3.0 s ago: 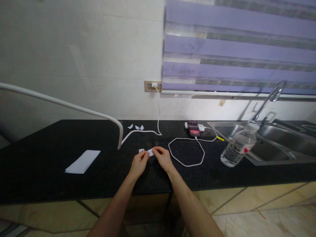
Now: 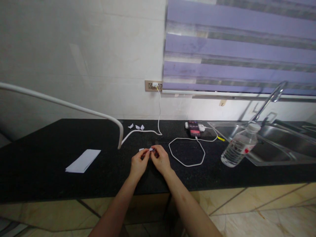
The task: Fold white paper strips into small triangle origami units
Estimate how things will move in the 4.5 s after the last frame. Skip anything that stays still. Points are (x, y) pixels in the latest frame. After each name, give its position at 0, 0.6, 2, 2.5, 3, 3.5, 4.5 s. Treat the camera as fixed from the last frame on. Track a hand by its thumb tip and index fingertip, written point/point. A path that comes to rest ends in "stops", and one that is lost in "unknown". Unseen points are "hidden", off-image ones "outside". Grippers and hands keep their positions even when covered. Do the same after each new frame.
small folded white paper piece: (151, 149) (149, 151) (149, 151) (149, 153) (151, 169) (151, 163) (151, 152)
right hand: (154, 152)/(151, 148) (152, 152)/(152, 149) (153, 151)/(151, 150) (152, 153)/(148, 151) (153, 155)/(148, 153) (153, 154)/(149, 155) (154, 154)/(152, 148)

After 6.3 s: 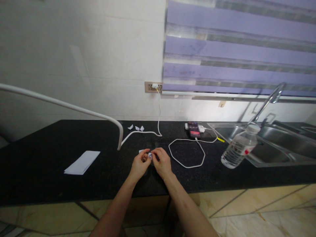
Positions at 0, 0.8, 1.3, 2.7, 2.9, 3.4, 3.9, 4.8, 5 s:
small folded white paper piece: (150, 155) (150, 154) (150, 154) (148, 154) (128, 151) (120, 154) stops
small folded white paper piece: (141, 151) (141, 151) (141, 151) (141, 151) (141, 151) (141, 153) (147, 151) stops
left hand: (151, 157)/(151, 151) (150, 156)/(148, 152) (147, 156)/(149, 152) (144, 153)/(144, 152) (126, 151)/(126, 151) (134, 148)/(136, 146) (146, 151)/(147, 149) stops
right hand: (154, 154)/(150, 153) (153, 158)/(152, 154) (155, 155)/(152, 153) (155, 154)/(151, 153) (155, 155)/(151, 153) (145, 152)/(144, 152) (152, 152)/(149, 151) stops

